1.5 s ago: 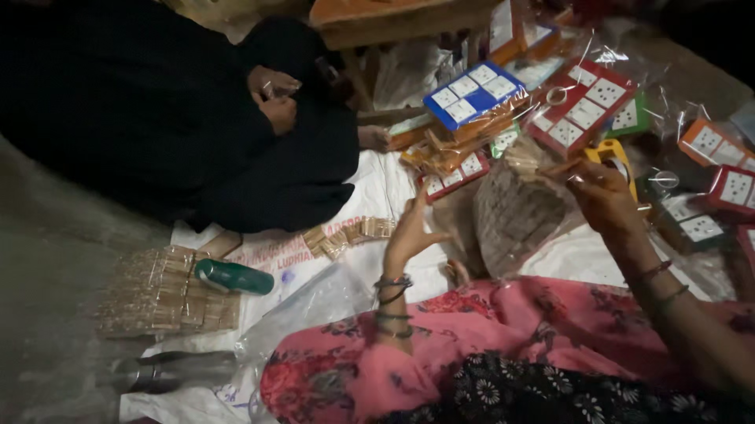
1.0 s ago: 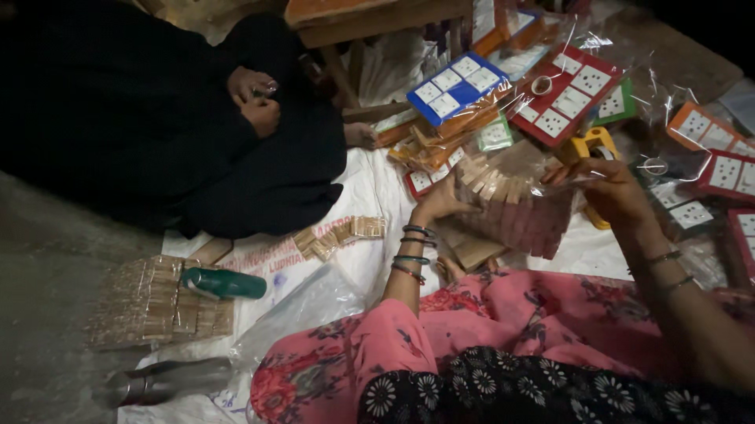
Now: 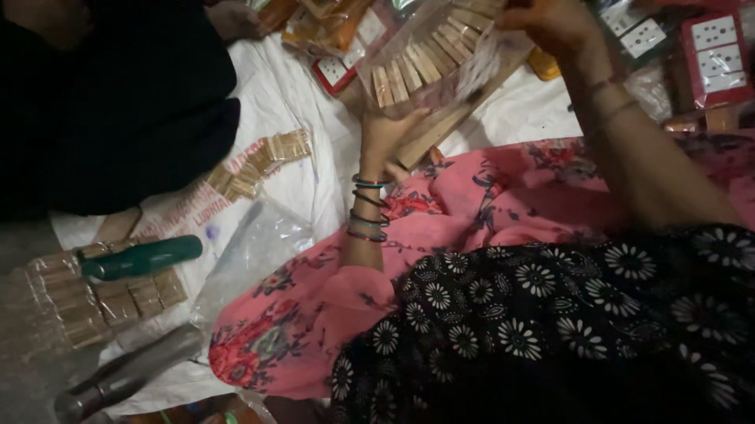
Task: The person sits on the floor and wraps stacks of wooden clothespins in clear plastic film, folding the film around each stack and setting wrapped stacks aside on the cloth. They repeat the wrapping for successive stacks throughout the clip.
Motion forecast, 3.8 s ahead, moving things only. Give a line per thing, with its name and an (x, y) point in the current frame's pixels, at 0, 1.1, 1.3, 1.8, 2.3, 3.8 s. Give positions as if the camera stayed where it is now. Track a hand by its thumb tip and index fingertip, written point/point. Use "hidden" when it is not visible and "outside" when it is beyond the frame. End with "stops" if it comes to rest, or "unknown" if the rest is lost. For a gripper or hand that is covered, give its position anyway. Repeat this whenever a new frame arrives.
stack of wooden clothespins in clear plastic: (432, 65) (441, 58) (436, 57) (437, 51) (435, 56) (419, 75)
left hand: (428, 108)/(396, 69) (396, 33)/outside (362, 8)/outside (421, 58)/outside (369, 46)/(386, 25) outside
right hand: (470, 17)/(477, 3) outside outside (467, 35)/outside outside (490, 30)/outside

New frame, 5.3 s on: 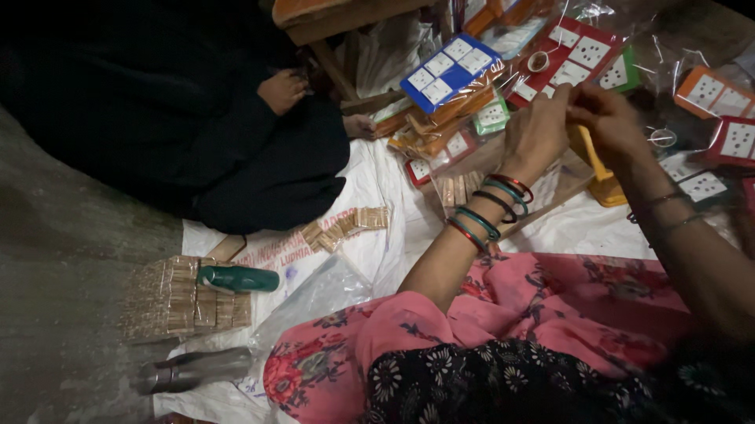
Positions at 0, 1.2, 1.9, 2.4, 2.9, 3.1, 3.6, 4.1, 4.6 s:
stack of wooden clothespins in clear plastic: (490, 188) (528, 193) (490, 188) (517, 182) (492, 192) (485, 195) (489, 197) (485, 193) (498, 187)
left hand: (558, 117)/(564, 93) (561, 121)/(568, 116) (572, 130)/(562, 125) (490, 183)/(485, 123) (511, 266)/(518, 254) (422, 234)/(409, 215) (445, 213)/(422, 166) (463, 161)/(470, 146) (417, 139)/(413, 126)

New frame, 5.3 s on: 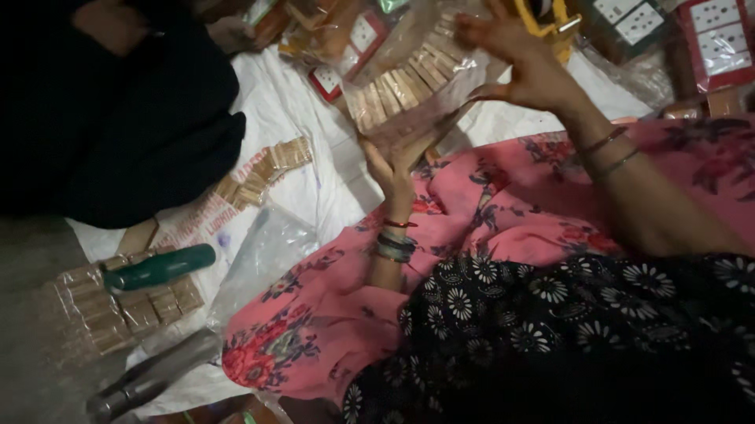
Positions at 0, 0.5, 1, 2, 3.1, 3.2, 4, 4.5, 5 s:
stack of wooden clothespins in clear plastic: (410, 85) (409, 87) (411, 87) (428, 73) (422, 74) (423, 73) (419, 72) (401, 88) (401, 88)
left hand: (396, 142)/(357, 122) (445, 139)/(427, 84) (379, 24)/outside (411, 133)/(383, 119) (399, 125)/(364, 87) (401, 125)/(379, 85) (398, 170)/(382, 163) (204, 216)/(64, 257) (373, 79)/(334, 17)
right hand: (470, 101)/(462, 33) (443, 141)/(424, 80) (440, 140)/(417, 84) (483, 94)/(476, 4) (468, 81)/(447, 36) (467, 88)/(440, 44) (480, 87)/(452, 24) outside outside

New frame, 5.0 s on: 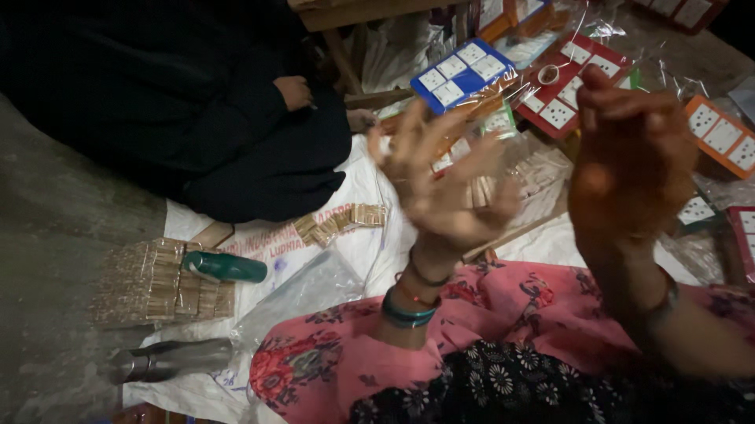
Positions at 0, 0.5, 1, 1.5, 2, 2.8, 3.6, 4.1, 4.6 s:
stack of wooden clothespins in clear plastic: (513, 188) (513, 188) (509, 190) (516, 192) (524, 188) (512, 197) (517, 203) (534, 198) (528, 198)
left hand: (507, 174)/(496, 136) (445, 217)/(396, 189) (487, 242)/(461, 220) (469, 239)/(437, 208) (499, 249)/(492, 197) (499, 171)/(500, 169) (518, 183)/(520, 170) (510, 190)/(512, 171) (509, 173)/(514, 148)
right hand: (662, 120)/(620, 125) (625, 151)/(637, 123) (559, 204)/(560, 155) (547, 217)/(527, 180) (512, 239)/(499, 196) (497, 229)/(490, 190) (504, 236)/(495, 203) (562, 230)/(559, 224) (552, 178)/(534, 162)

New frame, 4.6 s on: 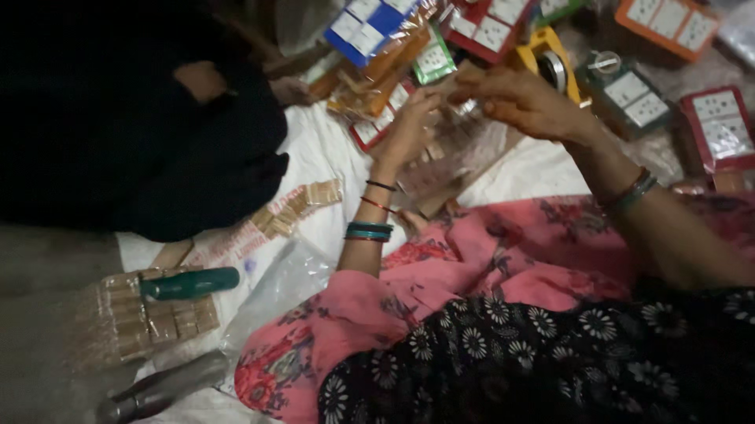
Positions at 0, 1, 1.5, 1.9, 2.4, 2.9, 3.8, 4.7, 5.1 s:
stack of wooden clothespins in clear plastic: (451, 147) (448, 141) (448, 141) (451, 143) (460, 134) (466, 142) (447, 144) (442, 149) (446, 141)
left hand: (448, 111)/(448, 82) (444, 82)/(398, 27) (441, 179)/(426, 141) (448, 177)/(452, 137) (449, 167)/(455, 124) (468, 180)/(461, 132) (435, 134)/(432, 106) (425, 183)/(378, 144) (436, 175)/(427, 140)
right hand: (485, 111)/(464, 97) (496, 138)/(458, 133) (500, 132)/(461, 131) (500, 137)/(462, 131) (514, 109)/(485, 86) (501, 127)/(482, 87) (480, 144)/(456, 113) stops

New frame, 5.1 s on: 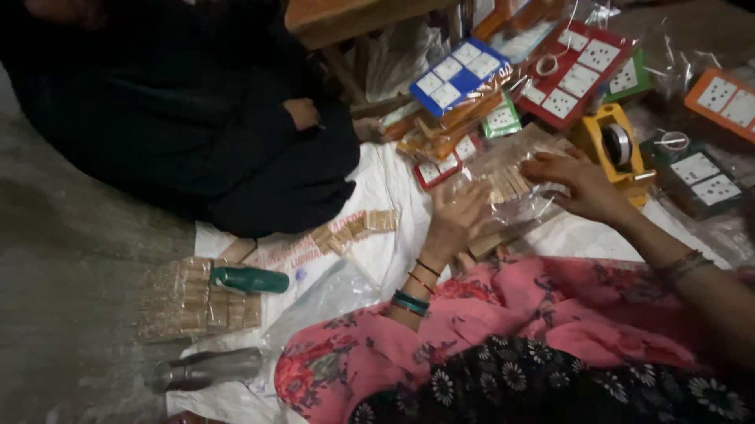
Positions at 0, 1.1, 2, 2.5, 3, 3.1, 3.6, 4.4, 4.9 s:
left hand: (493, 221)/(490, 187) (504, 173)/(511, 159) (506, 160)/(507, 152) (497, 155)/(504, 142) (489, 131)/(485, 119) (475, 139)/(453, 115) (487, 208)/(457, 176) (504, 222)/(433, 205) (498, 212)/(430, 196)
right hand: (541, 195)/(522, 169) (524, 157)/(518, 153) (512, 158)/(504, 145) (516, 155)/(511, 151) (518, 149)/(519, 140) (527, 145)/(524, 135) (553, 184)/(549, 136) (522, 201)/(540, 161) (520, 191)/(542, 168)

